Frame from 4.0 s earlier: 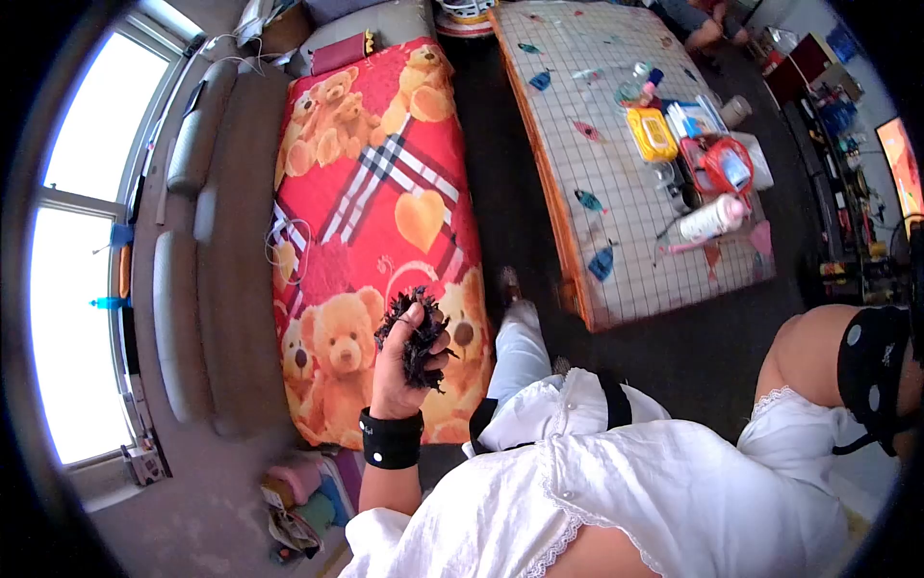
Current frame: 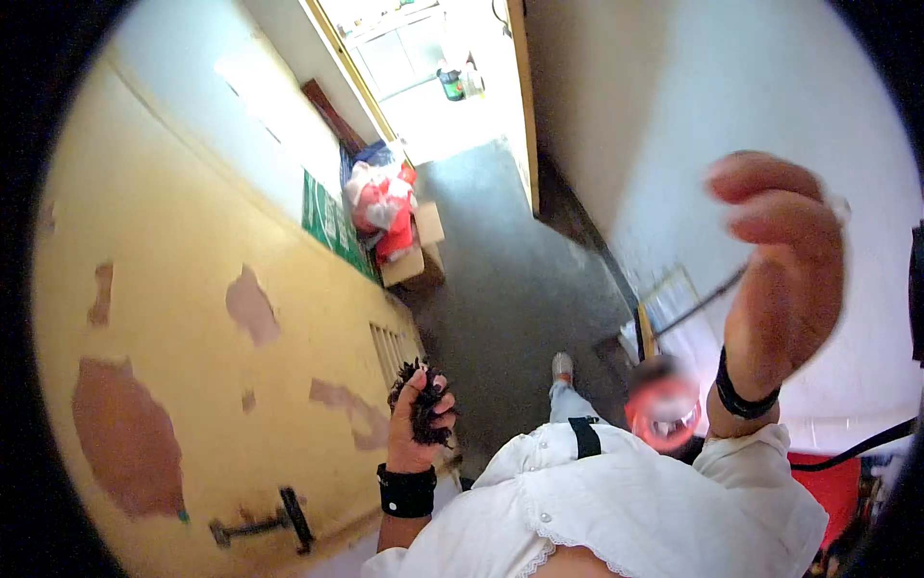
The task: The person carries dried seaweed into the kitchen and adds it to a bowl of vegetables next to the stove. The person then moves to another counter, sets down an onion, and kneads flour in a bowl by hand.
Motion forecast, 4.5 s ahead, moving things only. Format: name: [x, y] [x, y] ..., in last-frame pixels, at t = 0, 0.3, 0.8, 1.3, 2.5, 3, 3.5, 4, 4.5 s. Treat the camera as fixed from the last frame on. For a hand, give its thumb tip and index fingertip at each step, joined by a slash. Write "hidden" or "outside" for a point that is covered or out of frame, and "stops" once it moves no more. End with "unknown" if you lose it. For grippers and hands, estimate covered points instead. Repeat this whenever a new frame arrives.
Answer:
dried seaweed clump: [423, 403] [401, 222] [374, 85] [388, 34] [336, 30] [289, 50] [266, 66] [249, 77] [239, 82]
left hand: [419, 377]/[424, 382] [394, 202]/[400, 206] [370, 79]/[375, 81] [388, 31]/[390, 32] [331, 30]/[333, 30] [283, 52]/[287, 50] [260, 68]/[263, 67] [245, 79]/[248, 78] [237, 83]/[239, 83]
right hand: [676, 177]/[658, 146] [465, 25]/[461, 24] outside outside [348, 5]/[347, 6] [299, 21]/[298, 22] [269, 35]/[268, 36] [257, 57]/[258, 55] [255, 62]/[258, 59]

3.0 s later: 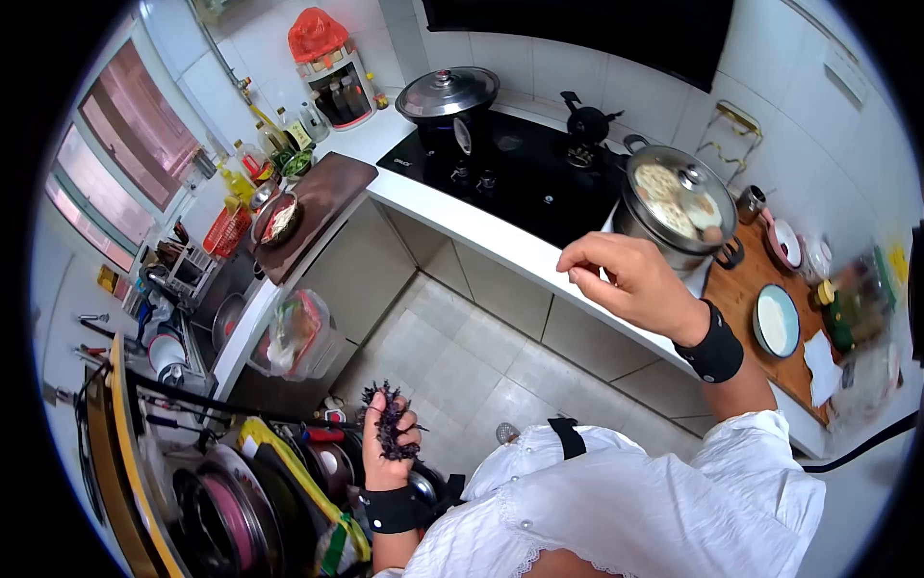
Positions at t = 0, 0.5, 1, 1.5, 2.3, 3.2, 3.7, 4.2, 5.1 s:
dried seaweed clump: [393, 422] [341, 274] [326, 197] [324, 159] [326, 157] [309, 177] [314, 169] [321, 160] [370, 162]
steel wok lid: [448, 92] [448, 92] [441, 94] [446, 101] [472, 81] [445, 105] stops
left hand: [370, 394]/[390, 406] [327, 254]/[337, 259] [319, 186]/[326, 190] [324, 151]/[328, 155] [327, 149]/[330, 150] [309, 169]/[312, 171] [315, 160]/[319, 162] [323, 151]/[326, 154] [374, 147]/[381, 150]
right hand: [580, 272]/[571, 266] [452, 71]/[451, 71] [439, 79]/[448, 69] [435, 81]/[449, 77] [459, 55]/[477, 52] [430, 80]/[447, 75] [455, 55]/[463, 56] [488, 52]/[484, 47] [525, 165]/[528, 163]

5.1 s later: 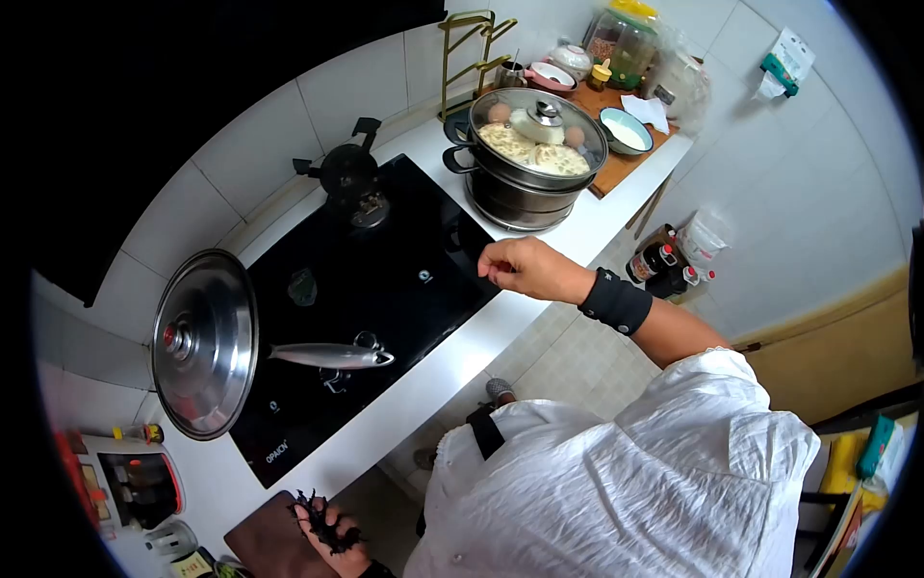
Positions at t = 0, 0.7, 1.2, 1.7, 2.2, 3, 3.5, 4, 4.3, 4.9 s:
dried seaweed clump: [328, 523] [414, 557] outside outside outside outside outside outside outside outside
left hand: [293, 510]/[307, 500] [378, 563]/[394, 557] outside outside outside outside outside outside outside outside
right hand: [497, 275]/[491, 270] [515, 329]/[507, 328] [472, 446]/[465, 447] [465, 496]/[458, 495] [460, 513]/[453, 512] unknown

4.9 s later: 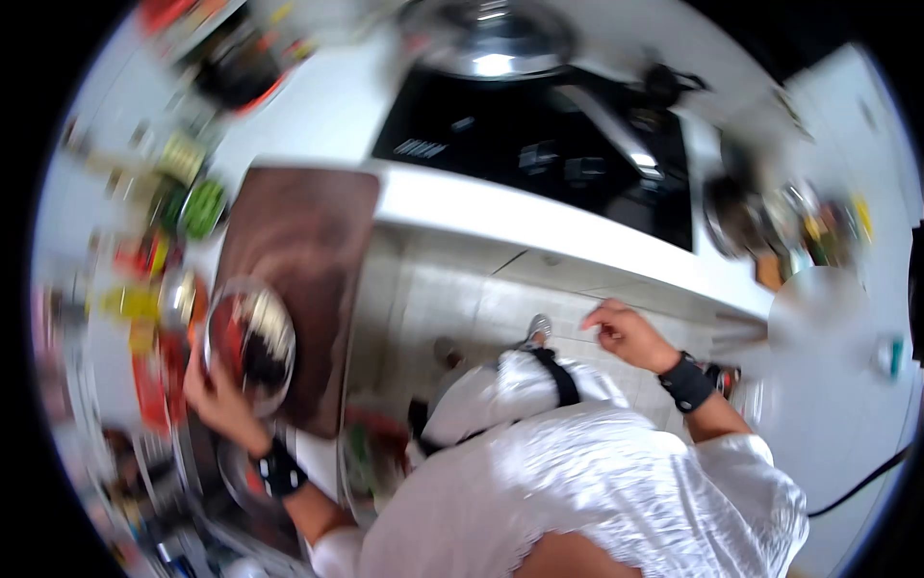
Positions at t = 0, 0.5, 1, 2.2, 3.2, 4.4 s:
left hand: [211, 356]/[197, 341] [386, 216]/[381, 212] [616, 267]/[622, 257] [543, 166]/[544, 142] [555, 168]/[553, 145] [761, 344]/[760, 344]
right hand: [605, 331]/[590, 324] [666, 363]/[669, 363] [732, 318]/[731, 310] [647, 196]/[642, 196] [710, 275]/[705, 273] [768, 477]/[768, 474]

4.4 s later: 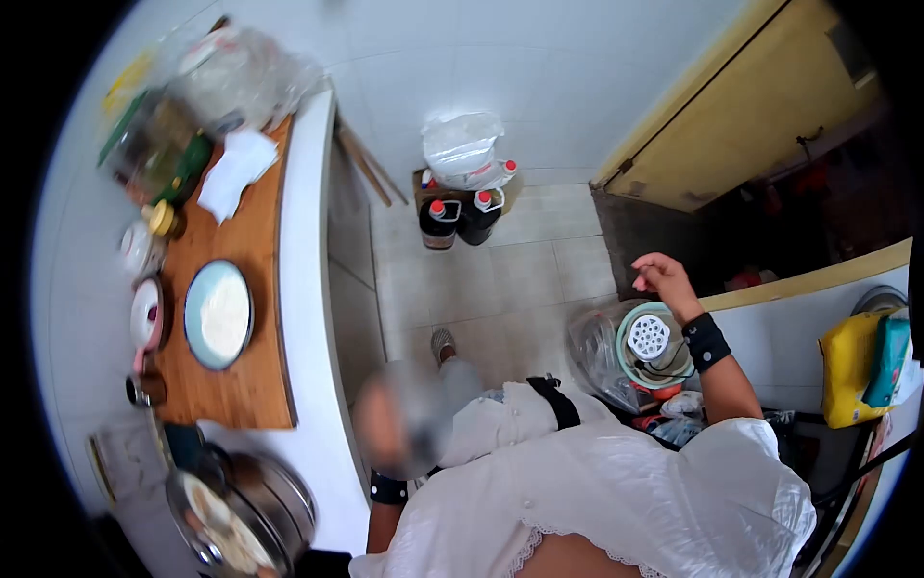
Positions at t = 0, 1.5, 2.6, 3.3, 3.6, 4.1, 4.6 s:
yellow wooden door with handle: [744, 116] [744, 116] [741, 103] [737, 103] [736, 111] [722, 111] [687, 82]
left hand: [383, 399]/[383, 394] [673, 110]/[667, 115] [694, 134]/[692, 143] [693, 141]/[691, 150] [665, 151]/[663, 160] [606, 163]/[604, 176] [505, 183]/[502, 172]
right hand: [642, 272]/[634, 271] [816, 165]/[819, 157] [714, 151]/[709, 147] [708, 164]/[704, 162] [690, 167]/[685, 166] [652, 176]/[648, 175] [587, 138]/[583, 134]

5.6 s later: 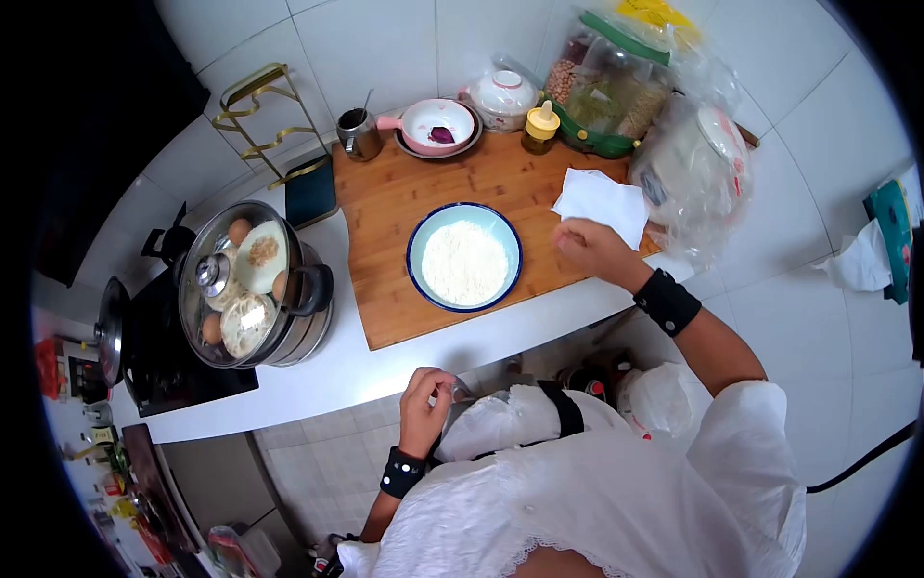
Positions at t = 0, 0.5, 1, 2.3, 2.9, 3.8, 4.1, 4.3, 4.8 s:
red onion piece: [440, 134] [440, 134] [449, 116] [477, 112] [515, 123] [395, 324] [373, 298] [387, 292] [389, 292]
left hand: [446, 385]/[450, 381] [427, 344]/[430, 335] [436, 353]/[438, 345] [438, 349]/[441, 341] [438, 335]/[442, 327] [397, 304]/[392, 311] [376, 291]/[371, 288] [411, 299]/[395, 283] [389, 311]/[372, 296]
right hand: [564, 242]/[559, 241] [481, 79]/[486, 49] [445, 99]/[441, 110] [481, 100]/[468, 109] [519, 110]/[502, 122] [467, 277]/[440, 249] [482, 179]/[472, 175] [493, 116]/[489, 110] [446, 121]/[453, 128]

